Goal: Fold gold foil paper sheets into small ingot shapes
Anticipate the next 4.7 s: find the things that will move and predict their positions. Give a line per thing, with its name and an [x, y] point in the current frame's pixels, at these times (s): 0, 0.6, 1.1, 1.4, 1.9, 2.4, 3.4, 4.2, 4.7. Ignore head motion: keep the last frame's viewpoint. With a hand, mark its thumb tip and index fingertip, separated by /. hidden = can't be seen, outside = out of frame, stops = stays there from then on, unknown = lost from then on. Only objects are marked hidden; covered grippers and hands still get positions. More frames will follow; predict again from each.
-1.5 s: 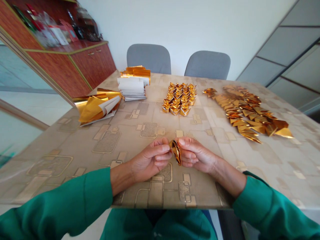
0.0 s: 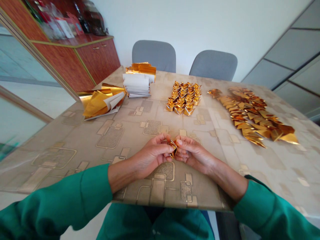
small gold foil paper ingot: [174, 149] [176, 145] [173, 148] [173, 143] [173, 146] [177, 143] [173, 143] [173, 143] [173, 148]
left hand: [178, 149]/[173, 142] [176, 145]/[175, 140] [176, 146]/[172, 142] [174, 140]/[174, 137] [176, 145]/[172, 143] [175, 143]/[176, 138] [175, 139]/[174, 138] [175, 140]/[174, 132] [175, 145]/[175, 140]

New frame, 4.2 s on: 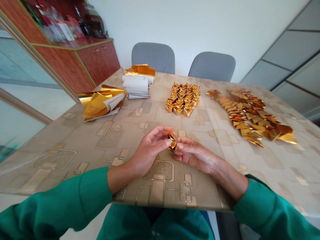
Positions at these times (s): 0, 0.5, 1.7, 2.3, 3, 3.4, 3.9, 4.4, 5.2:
left hand: [173, 140]/[172, 132] [174, 145]/[174, 140] [173, 144]/[173, 141] [171, 142]/[173, 138] [172, 143]/[172, 141] [171, 146]/[170, 145] [171, 143]/[173, 138] [174, 143]/[175, 143] [172, 144]/[173, 142]
right hand: [178, 146]/[174, 143] [176, 144]/[176, 147] [174, 144]/[175, 148] [175, 143]/[175, 148] [179, 140]/[183, 147] [175, 142]/[177, 150] [180, 139]/[177, 145] [178, 144]/[176, 145] [174, 148]/[176, 147]

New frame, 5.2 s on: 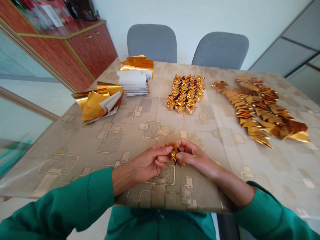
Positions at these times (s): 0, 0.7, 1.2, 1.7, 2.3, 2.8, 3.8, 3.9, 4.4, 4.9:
small gold foil paper ingot: [175, 153] [175, 155] [174, 155] [175, 152] [176, 150] [174, 148] [176, 140] [175, 140] [174, 142] [173, 143]
left hand: [173, 150]/[174, 147] [174, 152]/[174, 149] [173, 151]/[173, 149] [175, 148]/[177, 143] [174, 148]/[174, 144] [173, 144]/[172, 140] stops
right hand: [174, 155]/[177, 152] [172, 155]/[178, 153] [172, 155]/[178, 153] [175, 149]/[178, 149] [174, 150]/[177, 151] [180, 144]/[179, 147] [178, 145]/[176, 136] [178, 144]/[177, 135] [179, 146]/[184, 151] [178, 147]/[182, 149]

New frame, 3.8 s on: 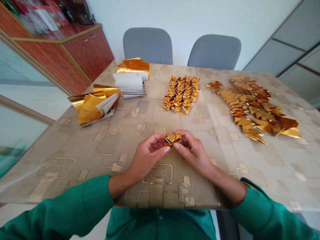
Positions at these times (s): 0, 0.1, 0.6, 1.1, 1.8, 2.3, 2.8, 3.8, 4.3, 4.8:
right hand: [174, 144]/[173, 136] [175, 144]/[174, 135] [175, 145]/[180, 150] [174, 146]/[178, 149] [175, 146]/[181, 151] [175, 146]/[181, 151] [174, 149]/[179, 155] [173, 146]/[180, 141] [172, 151]/[173, 146] [169, 155]/[171, 150]

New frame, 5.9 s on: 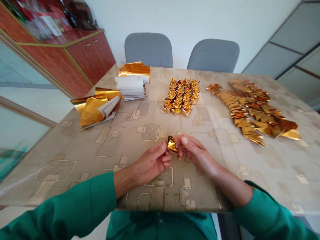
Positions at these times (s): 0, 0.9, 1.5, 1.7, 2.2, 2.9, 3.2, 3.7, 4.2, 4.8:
small gold foil paper ingot: [172, 144] [169, 143] [169, 154] [169, 152] [169, 155] [170, 154] [171, 154] [175, 152] stops
left hand: [169, 144]/[173, 146] [168, 145]/[172, 151] [172, 151]/[170, 156] [172, 150]/[169, 156] [175, 152]/[173, 159] [175, 154]/[174, 158] [174, 151]/[174, 157] [173, 152]/[174, 155] [174, 154]/[172, 153] [174, 154]/[173, 155]
right hand: [181, 140]/[176, 147] [180, 144]/[179, 151] [176, 147]/[175, 153] [175, 150]/[174, 154] [174, 151]/[176, 156] [174, 151]/[177, 156] [175, 148]/[178, 156] [177, 150]/[178, 156] [176, 152]/[174, 153] [177, 151]/[177, 154]

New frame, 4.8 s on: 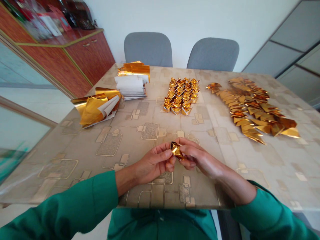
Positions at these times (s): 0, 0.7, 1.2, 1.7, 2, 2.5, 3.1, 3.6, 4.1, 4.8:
small gold foil paper ingot: [177, 150] [172, 148] [170, 156] [169, 156] [170, 154] [174, 157] [171, 144] [172, 145] stops
left hand: [173, 153]/[173, 153] [170, 149]/[173, 155] [173, 156]/[175, 160] [174, 155]/[173, 160] [174, 155]/[174, 158] [170, 155]/[176, 154] [173, 150]/[172, 142] [173, 151]/[170, 142] stops
right hand: [177, 149]/[176, 153] [179, 147]/[181, 150] [175, 150]/[177, 157] [174, 153]/[175, 158] [174, 152]/[175, 156] [181, 149]/[180, 153] [181, 141]/[178, 143] [177, 152]/[173, 146] [176, 153]/[173, 151] [177, 154]/[176, 152]

